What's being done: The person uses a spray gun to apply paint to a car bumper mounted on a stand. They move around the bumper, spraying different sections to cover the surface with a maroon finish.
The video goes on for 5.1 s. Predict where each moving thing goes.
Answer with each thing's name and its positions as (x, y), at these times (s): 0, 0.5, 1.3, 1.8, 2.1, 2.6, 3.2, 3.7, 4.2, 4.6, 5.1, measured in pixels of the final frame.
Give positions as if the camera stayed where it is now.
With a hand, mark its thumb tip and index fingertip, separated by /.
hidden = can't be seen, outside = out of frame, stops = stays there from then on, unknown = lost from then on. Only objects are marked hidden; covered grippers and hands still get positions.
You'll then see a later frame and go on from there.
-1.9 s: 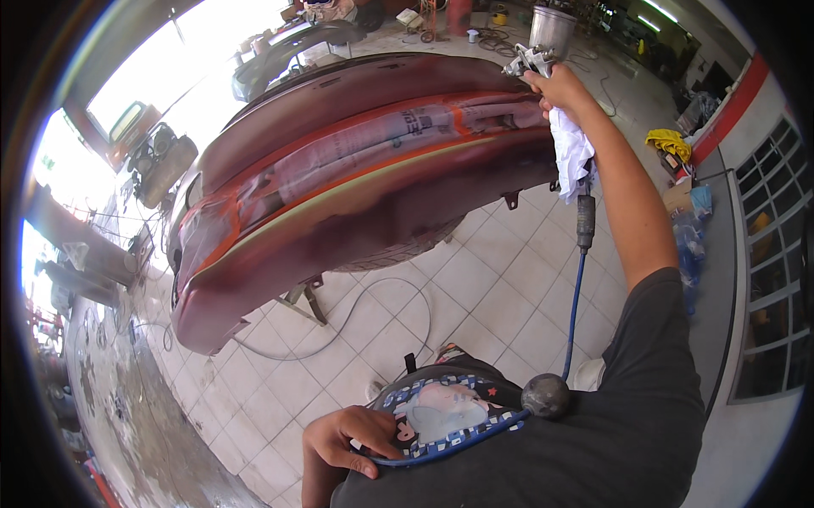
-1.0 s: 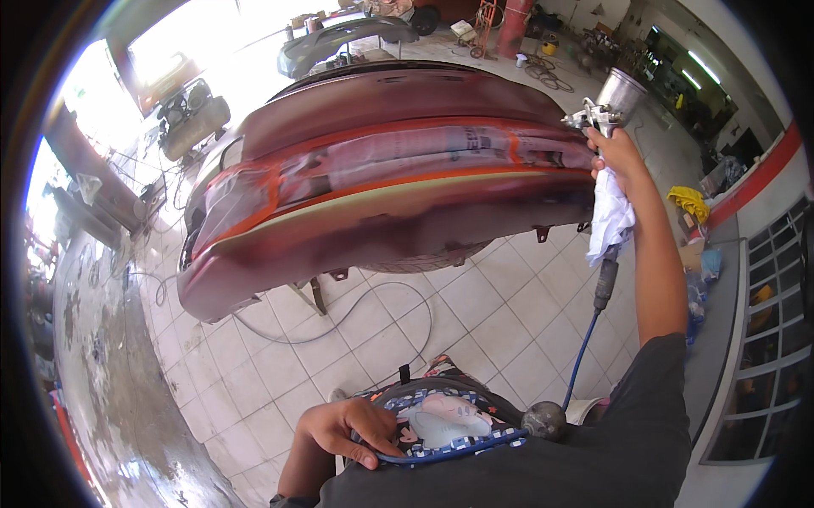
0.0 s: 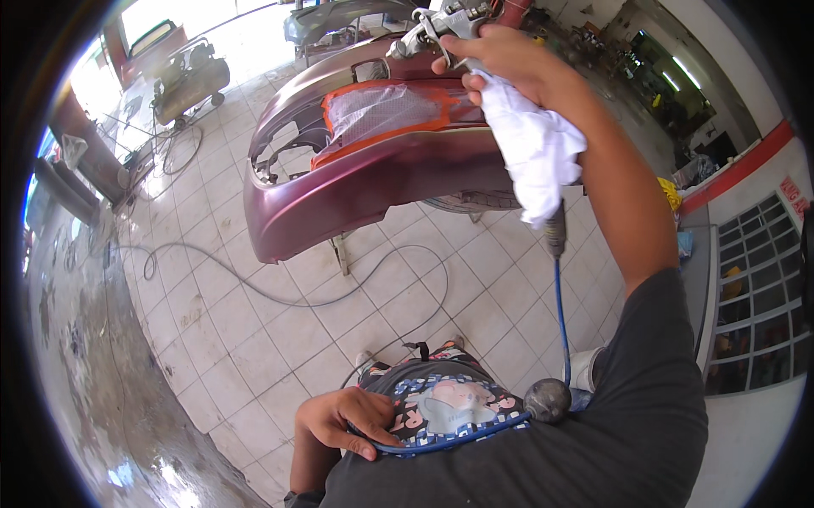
metal spray gun with paint cup and white rag: (448, 28) (568, 71) (648, 114) (663, 129) (660, 127) (632, 109) (515, 88) (611, 163) (655, 184) (663, 193) (646, 207)
blue air hose with ball filter: (490, 432) (542, 405) (624, 320) (616, 311) (624, 328) (592, 413) (536, 491) (547, 470) (607, 395) (621, 359) (618, 359)
left hand: (372, 460)/(402, 447) (417, 437)/(445, 426) (558, 359)/(566, 350) (585, 339)/(587, 329) (569, 357)/(575, 348) (484, 445)/(504, 432) (413, 501)/(438, 491) (437, 487)/(459, 475) (541, 415)/(549, 402) (595, 372)/(597, 363) (594, 365)/(598, 356)
right hand: (440, 43)/(448, 48) (565, 90)/(570, 92) (640, 122)/(646, 131) (647, 137)/(651, 143) (648, 134)/(656, 144) (624, 120)/(629, 125) (501, 119)/(507, 126) (595, 183)/(595, 180) (641, 193)/(641, 197) (651, 195)/(651, 199) (639, 210)/(632, 220)

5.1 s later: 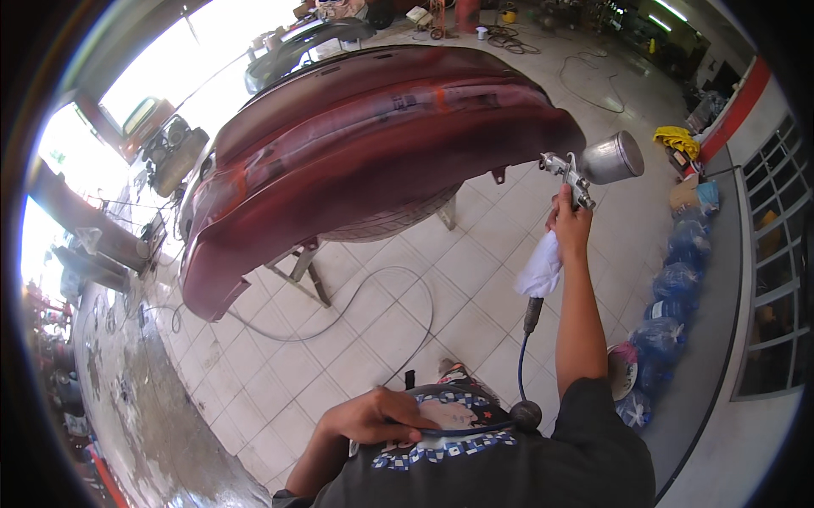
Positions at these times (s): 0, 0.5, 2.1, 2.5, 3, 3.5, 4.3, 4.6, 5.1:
metal spray gun with paint cup and white rag: (575, 175) (415, 237) (566, 197) (607, 182) (544, 209) (376, 278) (376, 277) (477, 240) (572, 195)
blue air hose with ball filter: (483, 429) (392, 469) (529, 434) (536, 412) (524, 429) (438, 465) (417, 477) (463, 456) (512, 407)
left hand: (417, 439)/(434, 426) (342, 467)/(361, 456) (473, 450)/(469, 442) (493, 433)/(488, 428) (483, 440)/(479, 433) (405, 459)/(410, 452) (381, 472)/(385, 465) (421, 452)/(418, 448) (466, 409)/(459, 410)
right hand: (562, 184)/(557, 200) (395, 257)/(412, 226) (549, 207)/(552, 196) (591, 188)/(596, 183) (531, 217)/(528, 226) (362, 299)/(373, 263) (357, 297)/(369, 270) (450, 257)/(466, 236) (556, 204)/(560, 202)

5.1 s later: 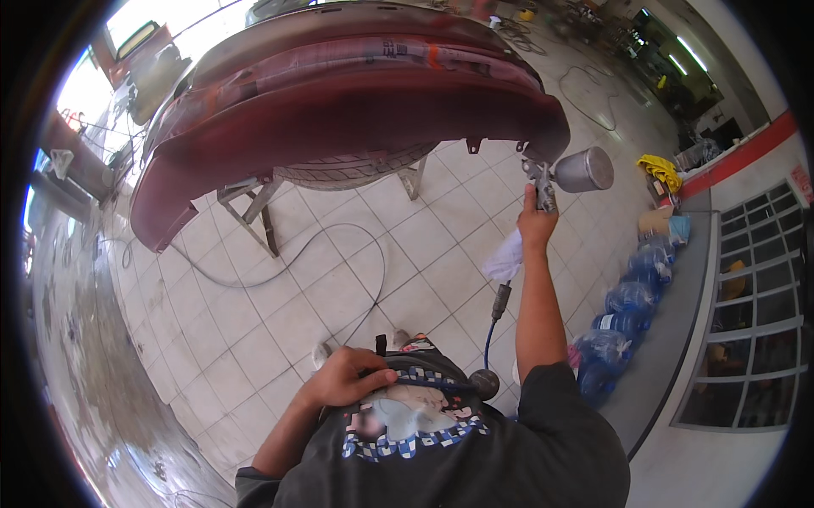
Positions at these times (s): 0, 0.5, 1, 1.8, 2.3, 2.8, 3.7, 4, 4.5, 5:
metal spray gun with paint cup and white rag: (546, 180) (522, 189) (377, 210) (244, 241) (381, 209) (509, 189) (401, 205) (305, 220) (396, 252) (538, 217)
blue air hose with ball filter: (445, 385) (405, 350) (318, 363) (278, 377) (321, 362) (373, 348) (356, 362) (329, 377) (358, 373) (459, 321)
left hand: (394, 377)/(387, 377) (353, 363)/(344, 368) (294, 392)/(286, 401) (276, 400)/(271, 407) (293, 386)/(283, 392) (321, 374)/(309, 384) (316, 388)/(306, 400) (306, 403)/(296, 413) (317, 382)/(306, 389) (403, 351)/(391, 353)
right hand: (527, 185)/(532, 186) (507, 195)/(507, 196) (359, 227)/(372, 204) (231, 259)/(242, 228) (365, 221)/(379, 201) (491, 195)/(495, 195) (385, 218)/(397, 196) (291, 239)/(302, 211) (383, 273)/(388, 246) (533, 225)/(529, 230)

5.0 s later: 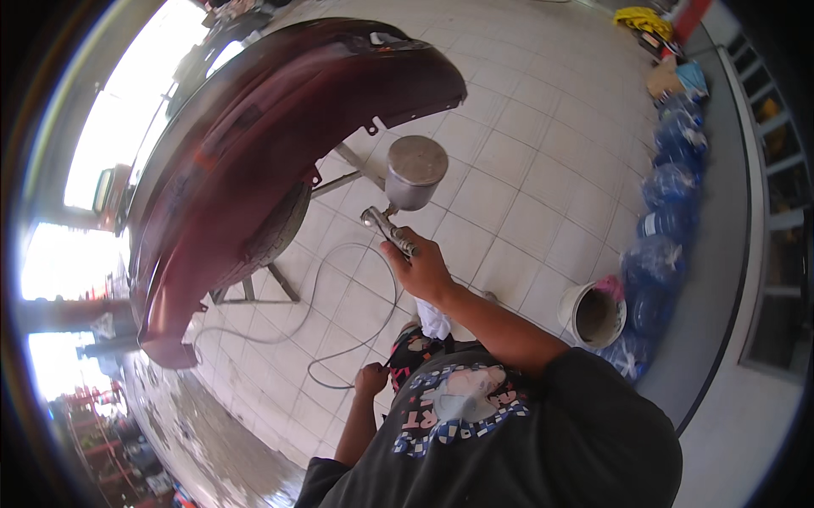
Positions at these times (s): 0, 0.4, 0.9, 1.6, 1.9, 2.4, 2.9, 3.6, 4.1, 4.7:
metal spray gun with paint cup and white rag: (394, 224) (387, 179) (477, 122) (513, 101) (497, 105) (428, 128) (496, 97) (510, 84) (461, 77) (511, 78)
blue air hose with ball filter: (398, 345) (418, 310) (462, 269) (512, 255) (494, 259) (467, 294) (482, 265) (496, 259) (490, 267) (499, 256)
left hand: (389, 369)/(384, 371) (412, 360)/(405, 363) (450, 333)/(444, 341) (494, 310)/(487, 320) (476, 316)/(469, 325) (458, 338)/(452, 344) (466, 320)/(459, 327) (479, 320)/(472, 328) (477, 326)/(470, 335) (481, 315)/(474, 322)
right hand: (384, 244)/(393, 244) (382, 197)/(381, 173) (471, 135)/(468, 120) (504, 108)/(505, 105) (490, 117)/(493, 123) (430, 144)/(419, 135) (490, 109)/(497, 117) (502, 91)/(509, 108) (465, 93)/(465, 107) (506, 86)/(517, 102)

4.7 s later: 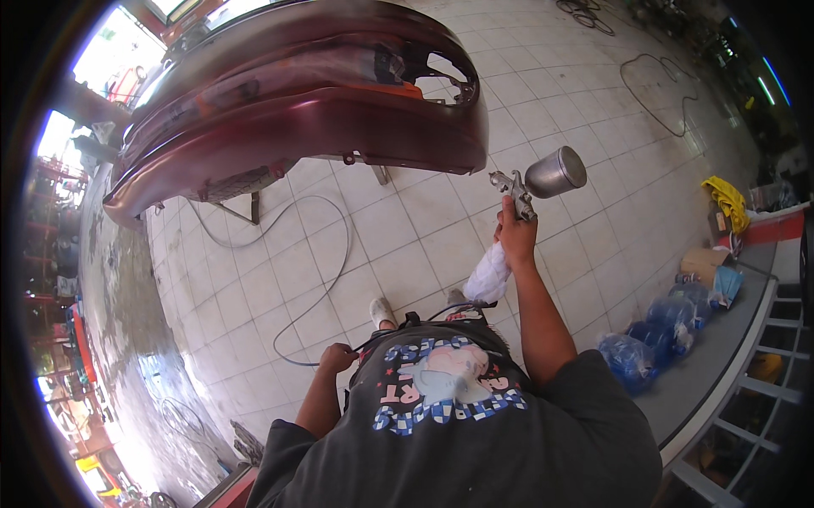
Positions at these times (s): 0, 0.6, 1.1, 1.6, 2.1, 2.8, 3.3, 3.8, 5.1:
metal spray gun with paint cup and white rag: (519, 190) (518, 187) (413, 178) (463, 146) (548, 178) (549, 179) (526, 185) (510, 126) (533, 117)
blue air hose with ball filter: (388, 331) (387, 330) (367, 330) (365, 324) (443, 311) (476, 268) (526, 274) (557, 239) (583, 232)
left hand: (358, 355)/(352, 355) (356, 358)/(350, 357) (345, 355)/(340, 355) (341, 351)/(334, 351) (393, 340)/(383, 342) (411, 337)/(404, 346) (469, 351)/(462, 354) (528, 337)/(513, 336) (563, 303)/(561, 312)
right hand: (506, 195)/(505, 217) (499, 189)/(494, 202) (391, 197)/(403, 169) (442, 159)/(443, 181) (535, 187)/(536, 200) (553, 197)/(546, 176) (529, 194)/(528, 192) (509, 130)/(512, 136) (537, 123)/(534, 129)

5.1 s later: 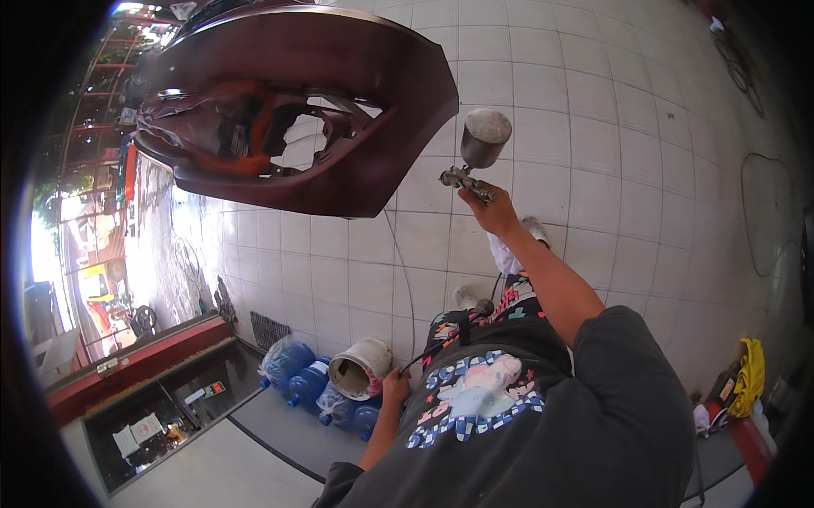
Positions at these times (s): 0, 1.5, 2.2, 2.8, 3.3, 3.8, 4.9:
metal spray gun with paint cup and white rag: (469, 178) (448, 182) (518, 83) (451, 175) (463, 138) (508, 72) (375, 220)
blue air hose with ball filter: (448, 337) (474, 335) (497, 314) (481, 328) (485, 317) (501, 301) (455, 333)
left hand: (407, 369)/(407, 374) (447, 370)/(448, 373) (470, 370)/(471, 371) (464, 366)/(467, 369) (462, 363)/(465, 365) (473, 362)/(476, 363) (433, 352)/(435, 354)
right hand: (459, 192)/(467, 193) (442, 203)/(447, 204) (503, 93)/(515, 106) (444, 199)/(459, 202) (454, 160)/(472, 169) (496, 81)/(513, 93) (393, 248)/(362, 218)

